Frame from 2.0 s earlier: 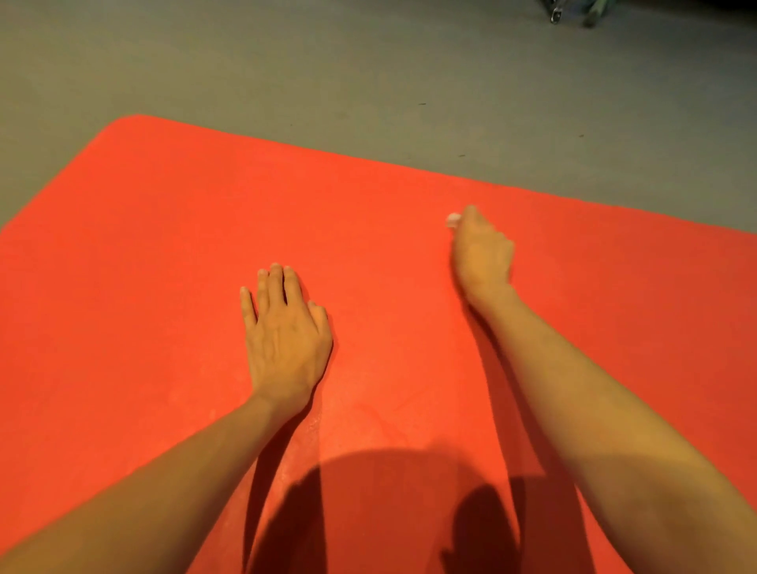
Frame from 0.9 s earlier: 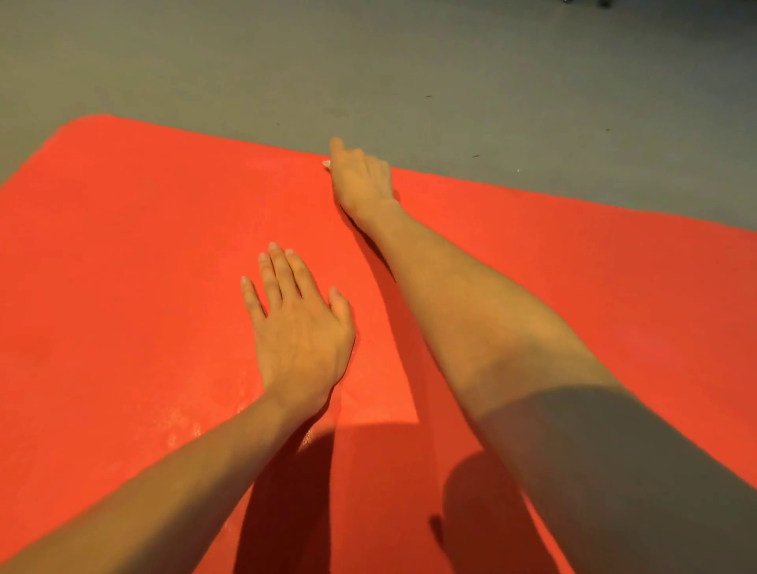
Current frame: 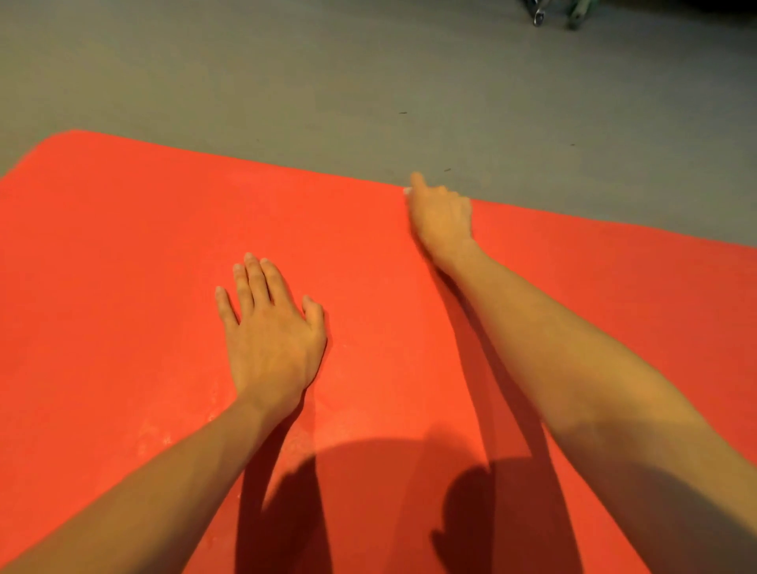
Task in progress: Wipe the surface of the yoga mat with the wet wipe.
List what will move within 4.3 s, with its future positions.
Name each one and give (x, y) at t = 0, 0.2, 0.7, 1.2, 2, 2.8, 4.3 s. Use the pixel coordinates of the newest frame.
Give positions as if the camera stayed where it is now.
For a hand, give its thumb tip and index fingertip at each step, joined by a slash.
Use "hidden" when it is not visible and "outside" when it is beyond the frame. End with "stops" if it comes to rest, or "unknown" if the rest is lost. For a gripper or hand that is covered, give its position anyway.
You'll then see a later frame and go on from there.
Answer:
small crumpled white wet wipe: (407, 191) (539, 201) (435, 213) (541, 230) (526, 208) (556, 221) (511, 327)
left hand: (304, 300)/(260, 267) (303, 302)/(258, 269) (304, 302)/(260, 269) (304, 300)/(261, 267) (305, 299)/(261, 265) (307, 300)/(262, 263) (383, 377)/(363, 338)
right hand: (415, 189)/(424, 183) (547, 198)/(562, 195) (440, 213)/(448, 206) (537, 222)/(554, 223) (518, 205)/(533, 211) (567, 216)/(582, 216) (518, 326)/(526, 325)

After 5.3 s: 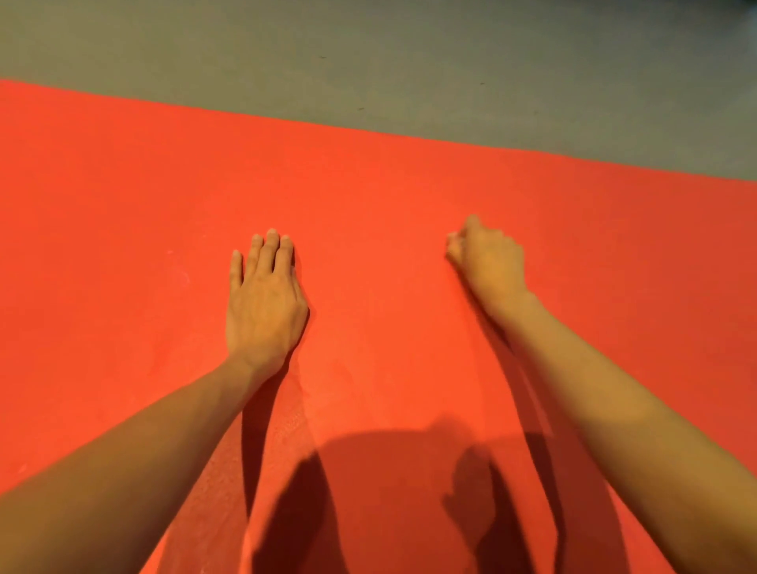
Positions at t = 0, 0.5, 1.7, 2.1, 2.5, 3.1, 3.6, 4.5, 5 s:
small crumpled white wet wipe: (452, 237) (448, 246) (302, 382) (289, 395) (383, 256) (353, 358) (369, 383) (304, 472) (358, 436)
left hand: (287, 267)/(281, 236) (285, 271)/(281, 237) (280, 274)/(284, 231) (279, 273)/(283, 230) (280, 271)/(283, 230) (296, 261)/(285, 231) (295, 261)/(285, 230) (277, 310)/(290, 280) (283, 519)/(301, 475)
right hand: (460, 234)/(475, 229) (444, 243)/(458, 241) (309, 374)/(325, 373) (297, 385)/(311, 388) (390, 251)/(403, 252) (355, 357)/(372, 361) (370, 382)/(391, 384) (316, 481)/(322, 470) (356, 441)/(364, 424)

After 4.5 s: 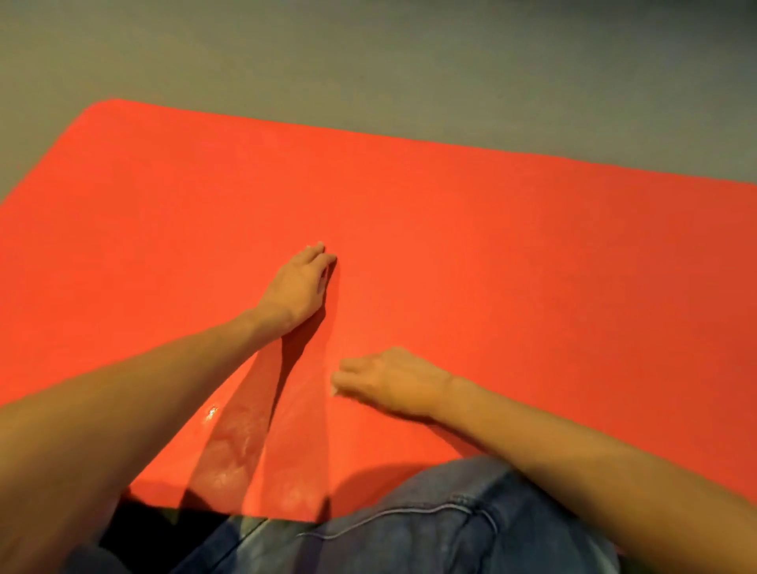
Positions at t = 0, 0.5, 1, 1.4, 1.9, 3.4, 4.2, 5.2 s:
small crumpled white wet wipe: (335, 388) (377, 369) (419, 347) (434, 315) (443, 304) (300, 388) (290, 245) hidden
red yoga mat: (408, 302) (408, 302) (444, 313) (447, 308) (443, 266) (393, 252) stops
left hand: (317, 276)/(327, 253) (318, 421)/(332, 394) (324, 531)/(341, 484) (337, 471)/(337, 476) (293, 422)/(291, 326) (298, 414)/(301, 311) (269, 401)/(261, 297) (267, 404)/(259, 300)
right hand: (344, 395)/(348, 390) (375, 371)/(382, 362) (419, 365)/(426, 343) (439, 324)/(444, 320) (446, 309)/(449, 298) (320, 398)/(314, 389) (293, 246)/(300, 248) (374, 384)/(376, 368)

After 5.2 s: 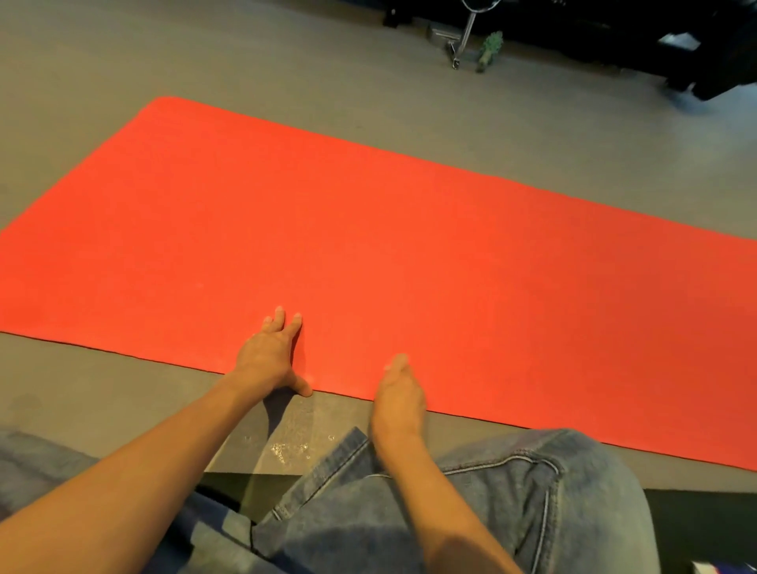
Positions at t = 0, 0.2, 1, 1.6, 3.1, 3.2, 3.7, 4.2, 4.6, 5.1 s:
small crumpled white wet wipe: hidden hidden hidden (425, 365) (316, 396) (346, 365) (339, 307) (278, 368) (276, 341) (306, 327)
red yoga mat: (402, 270) (402, 270) (402, 270) (416, 270) (391, 288) (387, 279) stops
left hand: (310, 392)/(298, 306) (307, 392)/(297, 306) (358, 399)/(346, 356) (288, 387)/(322, 368) (276, 387)/(281, 359) (274, 369)/(278, 344) (263, 377)/(260, 340) (262, 375)/(254, 342) (259, 371)/(255, 343) (265, 356)/(258, 353)
right hand: (399, 373)/(397, 361) (347, 414)/(346, 396) (455, 377)/(459, 363) (436, 379)/(436, 355) (322, 392)/(326, 385) (352, 361)/(353, 357) (341, 308)/(350, 312) (288, 372)/(292, 373) (287, 347)/(289, 347) (316, 342)/(318, 332)

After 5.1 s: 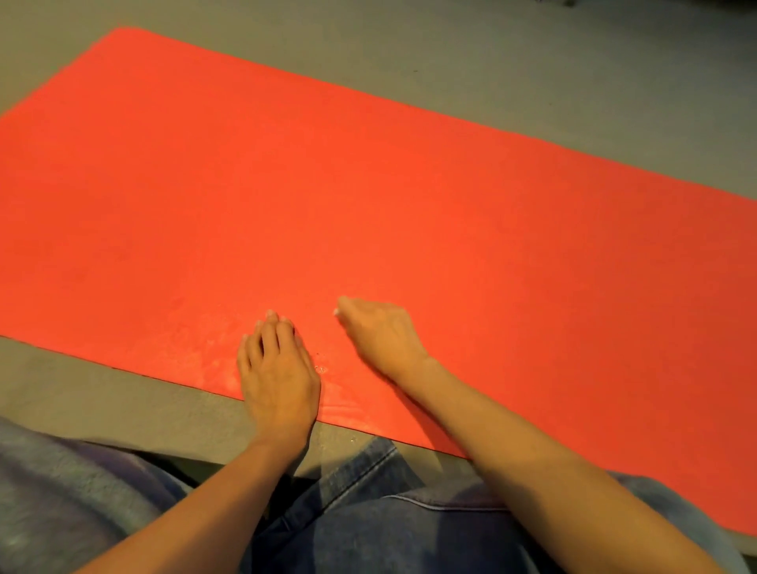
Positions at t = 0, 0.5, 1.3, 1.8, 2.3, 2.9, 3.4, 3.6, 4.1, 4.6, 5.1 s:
small crumpled white wet wipe: (336, 311) (374, 315) (436, 320) (365, 361) (338, 377) (390, 226) (423, 189) (338, 228) (389, 190) (335, 198) (357, 163)
left hand: (288, 340)/(280, 335) (313, 310)/(295, 283) (316, 309)/(296, 283) (317, 307)/(297, 284) (309, 309)/(304, 297) (318, 245)/(311, 217) (319, 242)/(293, 212) (319, 240)/(294, 212) (322, 240)/(295, 206) (325, 242)/(298, 217) (326, 240)/(300, 215)
right hand: (346, 328)/(349, 319) (432, 300)/(434, 297) (441, 324)/(448, 327) (377, 367)/(376, 370) (349, 377)/(354, 377) (395, 228)/(399, 232) (430, 184)/(437, 184) (339, 227)/(349, 228) (394, 188)/(400, 192) (336, 199)/(343, 202) (357, 160)/(364, 162)

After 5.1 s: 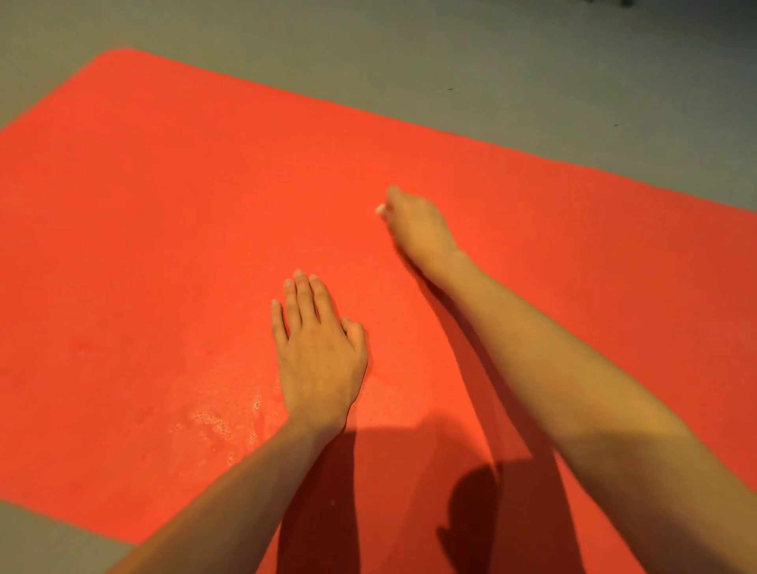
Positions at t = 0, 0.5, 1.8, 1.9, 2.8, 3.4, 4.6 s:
small crumpled white wet wipe: (381, 209) (390, 204) (293, 276) (296, 313) (324, 208) (421, 150) hidden
left hand: (341, 318)/(308, 281) (278, 259)/(263, 243) (265, 265)/(255, 223) (264, 268)/(256, 223) (304, 253)/(298, 222) (343, 225)/(334, 187) (343, 223)/(330, 193)
right hand: (380, 207)/(388, 208) (398, 199)/(402, 199) (298, 277)/(310, 282) (304, 314)/(317, 318) (326, 205)/(333, 201) (435, 147)/(436, 138) (568, 163)/(567, 159)

